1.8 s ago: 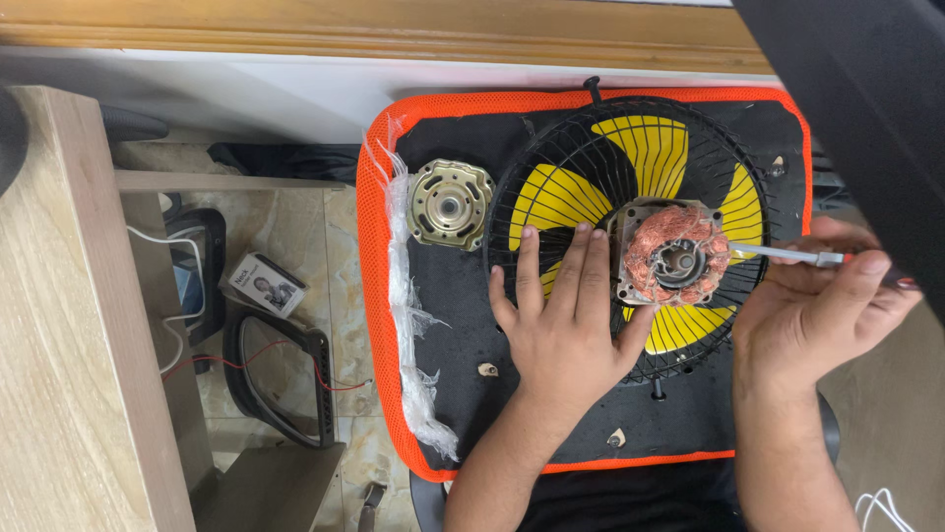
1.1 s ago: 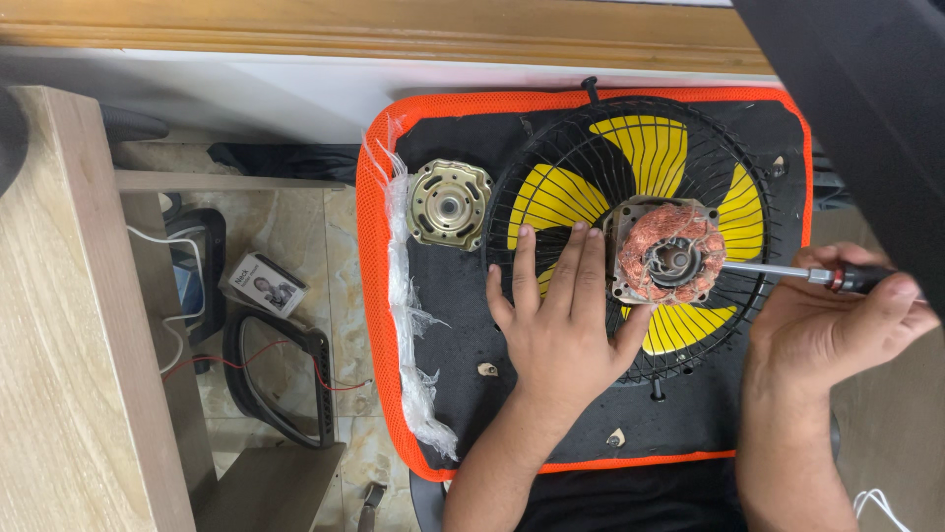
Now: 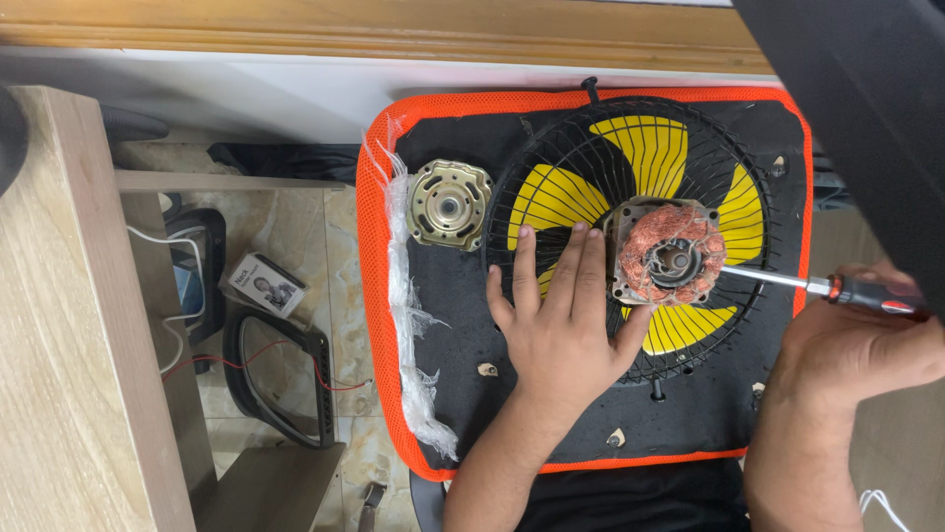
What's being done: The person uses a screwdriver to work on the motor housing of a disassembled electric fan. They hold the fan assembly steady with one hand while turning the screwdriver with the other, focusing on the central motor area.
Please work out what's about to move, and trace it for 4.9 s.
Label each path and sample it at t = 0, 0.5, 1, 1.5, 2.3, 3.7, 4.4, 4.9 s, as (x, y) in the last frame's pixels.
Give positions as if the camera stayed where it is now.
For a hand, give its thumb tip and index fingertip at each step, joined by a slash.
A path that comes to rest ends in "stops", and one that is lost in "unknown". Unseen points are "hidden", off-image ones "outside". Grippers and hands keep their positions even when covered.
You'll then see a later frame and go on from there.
right hand: outside/(860, 317) (904, 297)/(856, 300) (872, 292)/(879, 287) (875, 294)/(878, 297) (856, 277)/(888, 281) (864, 279)/(875, 277) (867, 281)/(878, 283) (867, 295)/(873, 284)

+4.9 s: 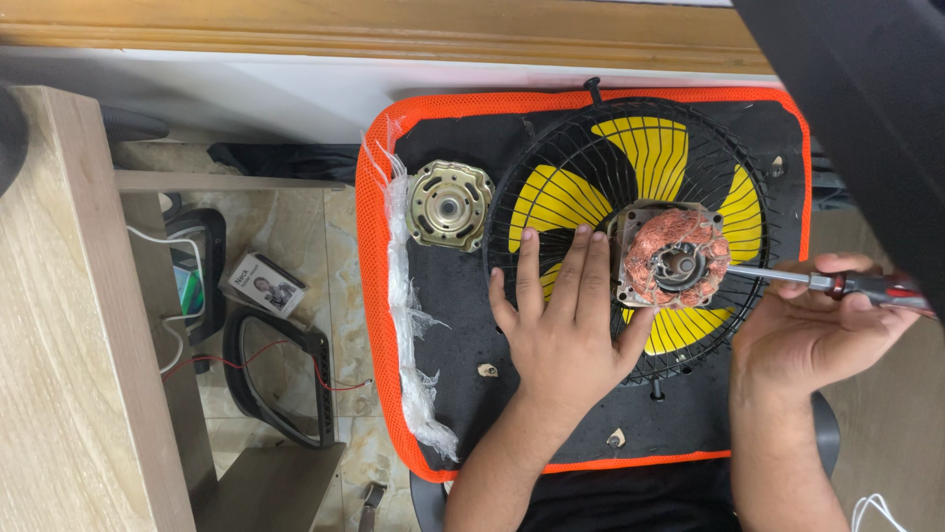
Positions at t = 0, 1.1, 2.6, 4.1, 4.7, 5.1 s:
right hand: (868, 296)/(875, 285) (874, 303)/(856, 276) (856, 289)/(868, 275) (846, 294)/(877, 266) (856, 300)/(863, 276) (852, 309)/(861, 274)

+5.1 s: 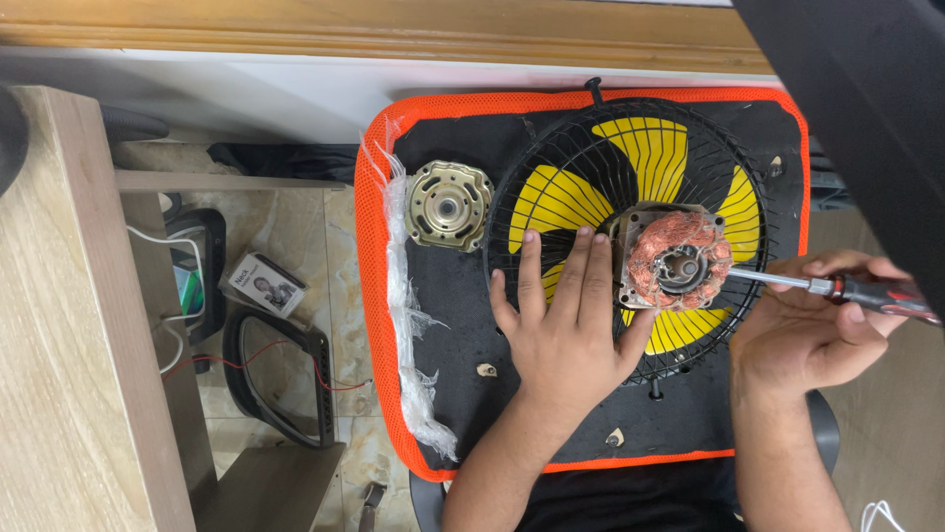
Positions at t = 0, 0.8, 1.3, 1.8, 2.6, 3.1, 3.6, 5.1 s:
right hand: (852, 309)/(861, 274) (848, 292)/(848, 284) (851, 300)/(870, 272) (851, 309)/(876, 271) (850, 298)/(882, 278) (849, 298)/(880, 281) (848, 295)/(874, 276) (851, 301)/(882, 275)

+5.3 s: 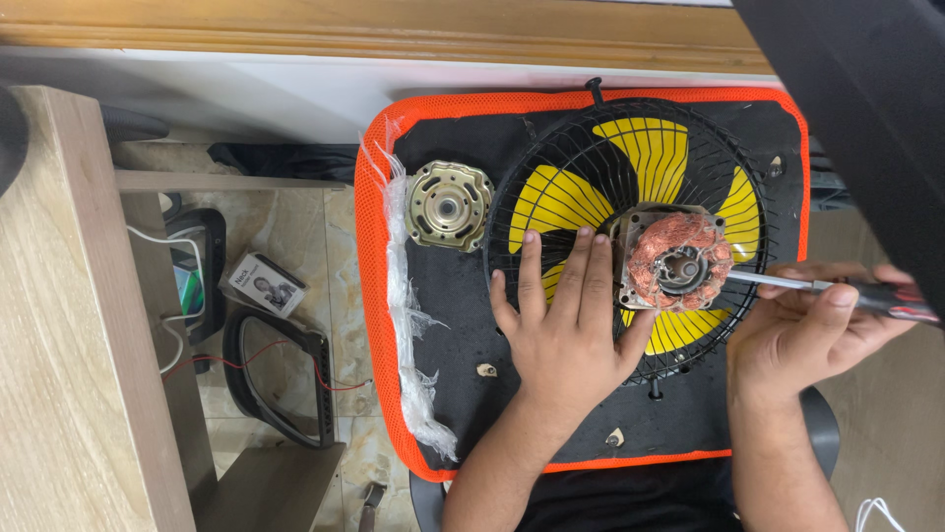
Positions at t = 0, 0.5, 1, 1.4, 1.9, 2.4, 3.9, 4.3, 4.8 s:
right hand: (844, 291)/(870, 280) (856, 301)/(882, 278) (852, 307)/(883, 271) (848, 304)/(875, 275) (843, 297)/(870, 278) (859, 315)/(871, 276) (850, 303)/(863, 283) (840, 299)/(875, 276) (855, 305)/(877, 273)

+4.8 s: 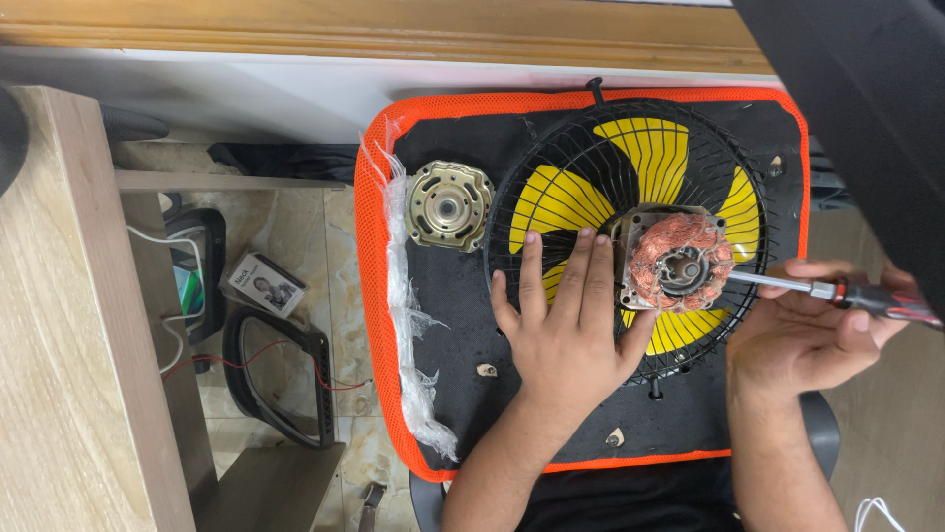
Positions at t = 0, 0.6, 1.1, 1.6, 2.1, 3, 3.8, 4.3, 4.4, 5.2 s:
right hand: (856, 305)/(879, 274) (856, 314)/(855, 291) (838, 304)/(865, 286) (858, 315)/(863, 283) (853, 313)/(859, 290) (853, 314)/(857, 286) (879, 324)/(874, 278) (863, 312)/(872, 284) (860, 309)/(866, 287) (843, 309)/(876, 278)

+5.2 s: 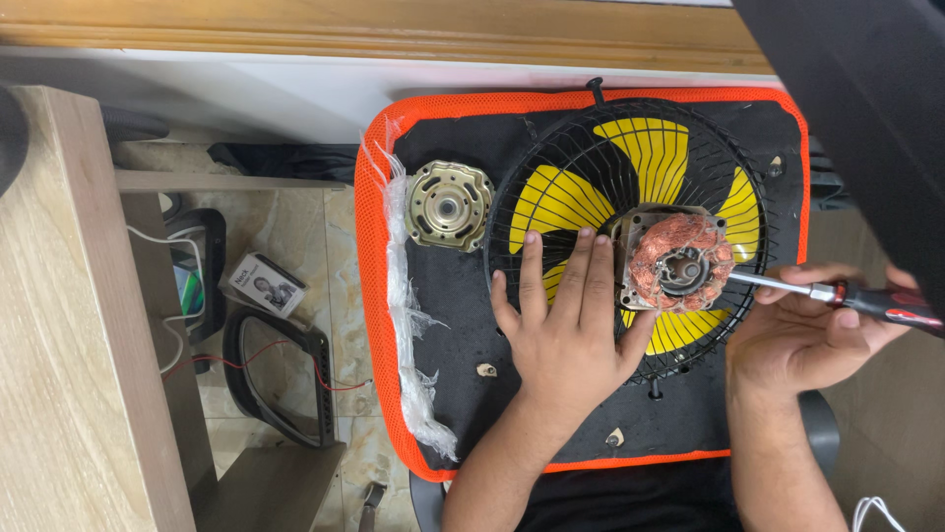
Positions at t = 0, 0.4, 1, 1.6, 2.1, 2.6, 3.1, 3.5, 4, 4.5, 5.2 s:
right hand: (840, 309)/(873, 279) (847, 304)/(873, 285) (850, 309)/(873, 277) (846, 309)/(873, 278) (851, 311)/(869, 275) (849, 314)/(868, 278) (849, 309)/(871, 279) (847, 303)/(872, 279) (836, 307)/(873, 280) (859, 324)/(875, 280) (839, 305)/(867, 289)

